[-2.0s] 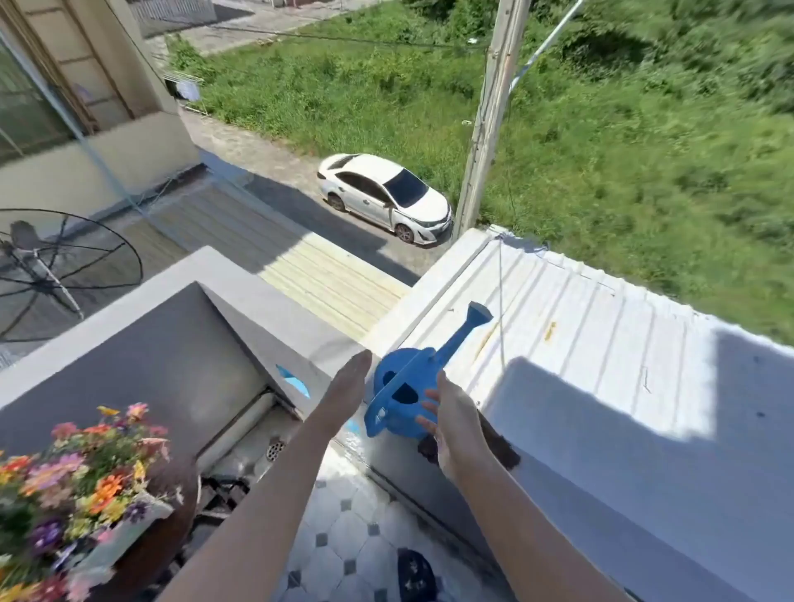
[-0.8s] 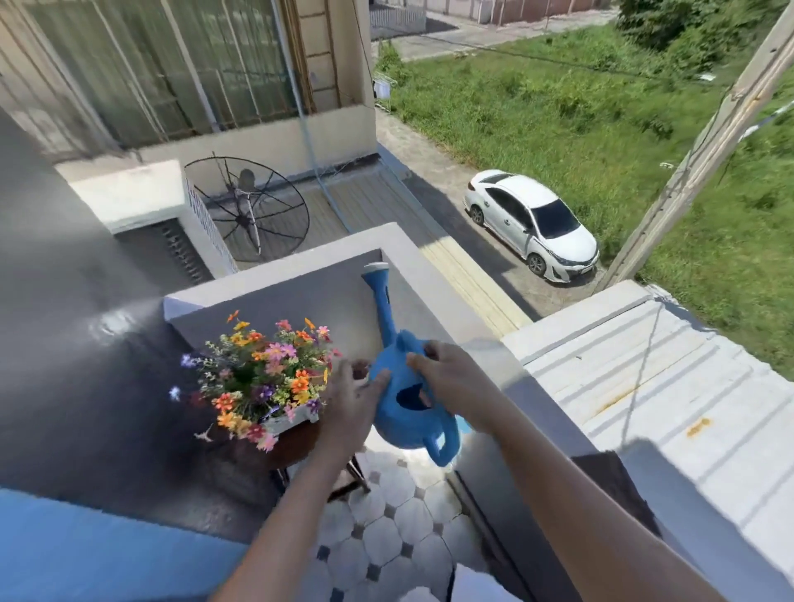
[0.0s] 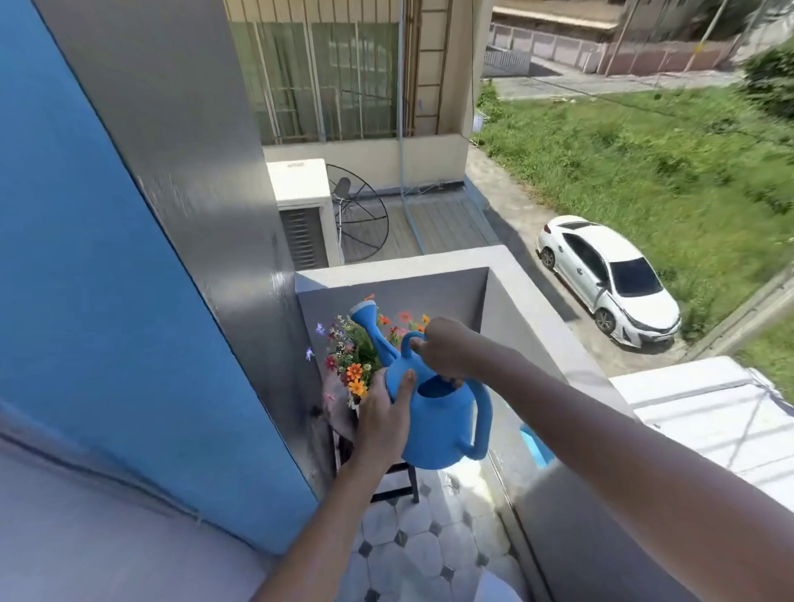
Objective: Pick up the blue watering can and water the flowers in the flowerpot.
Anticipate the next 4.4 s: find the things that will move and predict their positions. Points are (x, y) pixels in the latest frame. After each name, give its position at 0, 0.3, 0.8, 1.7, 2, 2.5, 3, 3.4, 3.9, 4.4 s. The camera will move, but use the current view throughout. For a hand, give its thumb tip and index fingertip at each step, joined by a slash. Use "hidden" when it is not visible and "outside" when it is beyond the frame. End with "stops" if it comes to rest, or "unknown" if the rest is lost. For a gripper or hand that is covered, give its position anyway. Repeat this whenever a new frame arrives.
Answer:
blue watering can: (432, 413) (431, 416) (435, 417) (506, 429) (497, 424) (457, 431) (453, 451) (493, 465) (532, 469) (517, 443)
left hand: (407, 372)/(403, 368) (405, 367)/(400, 375) (415, 367)/(407, 382) (490, 372)/(476, 392) (474, 373)/(463, 386) (426, 378)/(417, 391) (418, 395)/(407, 405) (462, 405)/(448, 420) (509, 402)/(496, 417) (493, 380)/(479, 398)

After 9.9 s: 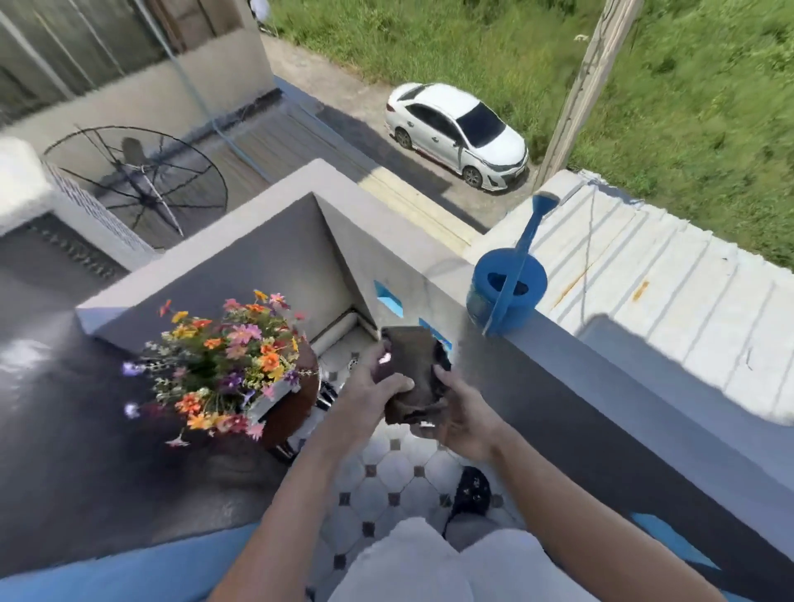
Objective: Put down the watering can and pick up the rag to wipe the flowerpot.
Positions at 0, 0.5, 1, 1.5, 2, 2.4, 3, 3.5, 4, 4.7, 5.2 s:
white flowerpot with colorful flowers: (230, 372) (230, 372) (233, 385) (226, 384) (197, 337) (150, 305) (157, 292) (156, 300) (144, 295) (165, 306) (147, 292)
dark brown rag: (413, 372) (323, 380) (349, 366) (341, 340) (261, 258) (217, 303) (247, 242) (258, 295) (271, 305) (232, 238) (249, 226)
left hand: (414, 380)/(417, 345) (314, 408)/(315, 382) (266, 383)/(287, 386) (269, 390)/(266, 377) (204, 349)/(221, 347) (187, 320)/(190, 316) (192, 310)/(200, 306) (182, 317)/(191, 312) (178, 307)/(183, 305) (199, 318)/(208, 316) (195, 310)/(203, 305)
right hand: (432, 368)/(403, 388) (312, 367)/(297, 382) (343, 339)/(336, 345) (334, 318)/(324, 315) (250, 260)/(258, 274) (212, 314)/(210, 320) (243, 244)/(246, 257) (249, 291)/(258, 304) (265, 296)/(267, 308) (227, 236)/(233, 250) (243, 230)/(245, 242)

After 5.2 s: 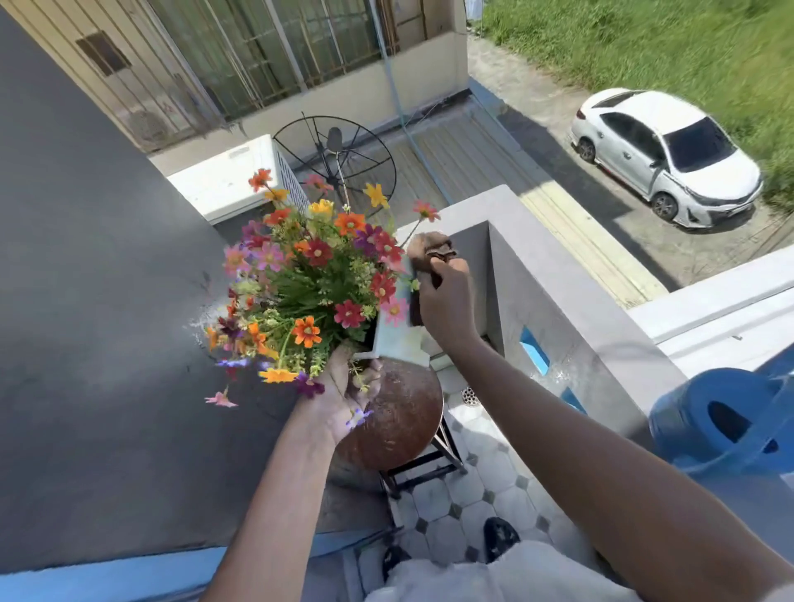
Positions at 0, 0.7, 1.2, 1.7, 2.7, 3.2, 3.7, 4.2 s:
white flowerpot with colorful flowers: (325, 298) (318, 296) (334, 296) (350, 289) (328, 278) (315, 287) (325, 287) (315, 269)
dark brown rag: (428, 261) (385, 337) (439, 309) (435, 327) (416, 265) (403, 297) (433, 294) (405, 307)
left hand: (364, 349)/(373, 349) (344, 343)/(357, 348) (302, 376)/(302, 377) (298, 332)/(298, 350) (353, 330)/(379, 339) (338, 338)/(364, 340) (348, 347)/(364, 348) (330, 318)/(351, 327)
right hand: (427, 276)/(425, 288) (388, 315)/(382, 331) (434, 275)/(431, 276) (438, 312)/(435, 316) (410, 279)/(400, 285) (401, 315)/(398, 328) (438, 288)/(439, 305) (401, 332)/(392, 332)

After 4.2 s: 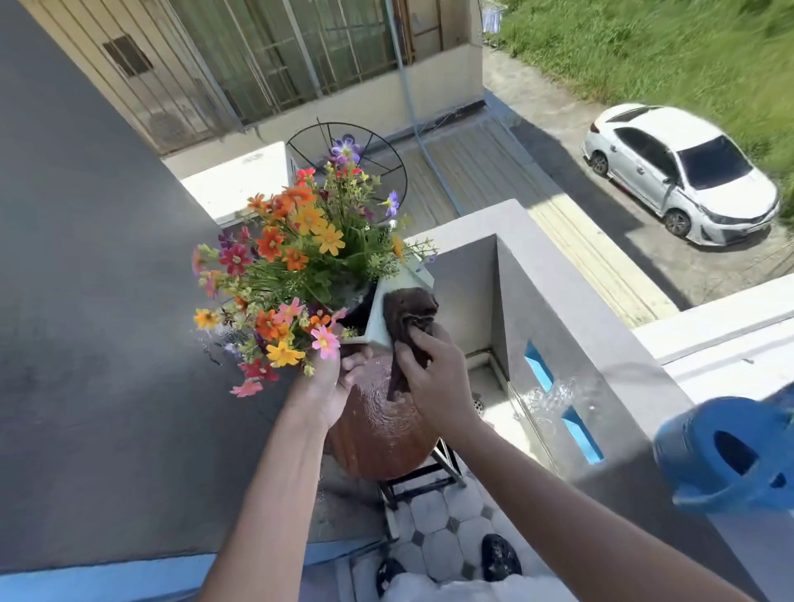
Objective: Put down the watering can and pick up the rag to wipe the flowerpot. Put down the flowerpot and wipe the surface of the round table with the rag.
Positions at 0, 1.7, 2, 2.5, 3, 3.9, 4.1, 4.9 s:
white flowerpot with colorful flowers: (320, 279) (352, 293) (358, 295) (317, 303) (302, 297) (258, 293) (273, 292) (268, 285)
dark brown rag: (408, 320) (451, 346) (442, 356) (400, 335) (418, 294) (366, 332) (347, 341) (329, 444)
left hand: (333, 328)/(353, 338) (301, 336)/(320, 345) (322, 367)/(336, 376) (369, 359)/(384, 360) (342, 355)/(356, 352) (302, 366)/(310, 356) (304, 363)/(320, 348) (294, 337)/(304, 328)
right hand: (402, 345)/(394, 345) (430, 299)/(423, 304) (423, 315)/(438, 328) (381, 329)/(387, 336) (410, 302)/(410, 294) (357, 338)/(359, 322) (343, 335)/(339, 329) (344, 456)/(331, 442)

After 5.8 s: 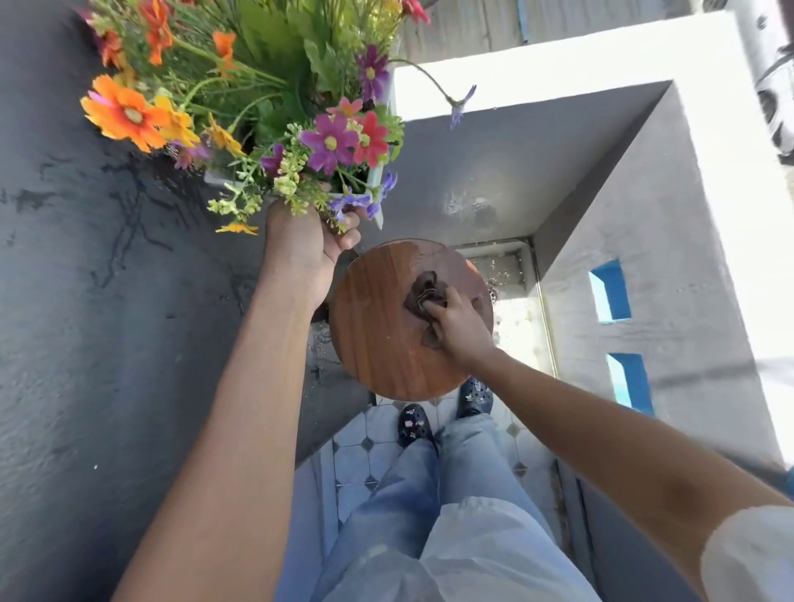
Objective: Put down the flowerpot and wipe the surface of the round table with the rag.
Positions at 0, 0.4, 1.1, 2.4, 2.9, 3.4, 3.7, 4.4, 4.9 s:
white flowerpot with colorful flowers: (279, 99) (278, 88) (285, 106) (302, 162) (295, 165) (297, 138) (280, 115) (272, 102) (280, 116)
dark brown rag: (428, 298) (322, 348) (336, 342) (479, 305) (437, 348) (413, 318) (428, 290) (332, 305) (354, 289)
left hand: (319, 207)/(346, 184) (319, 185)/(347, 164) (324, 197)/(349, 177) (347, 258)/(377, 239) (341, 259)/(368, 237) (344, 231)/(375, 218) (332, 212)/(363, 192) (316, 187)/(344, 170) (323, 206)/(347, 190)
right hand: (435, 324)/(425, 308) (347, 370)/(329, 351) (346, 371)/(340, 351) (483, 331)/(476, 315) (436, 358)/(448, 325) (422, 335)/(411, 307) (431, 320)/(428, 290) (356, 323)/(333, 300) (374, 315)/(352, 287)

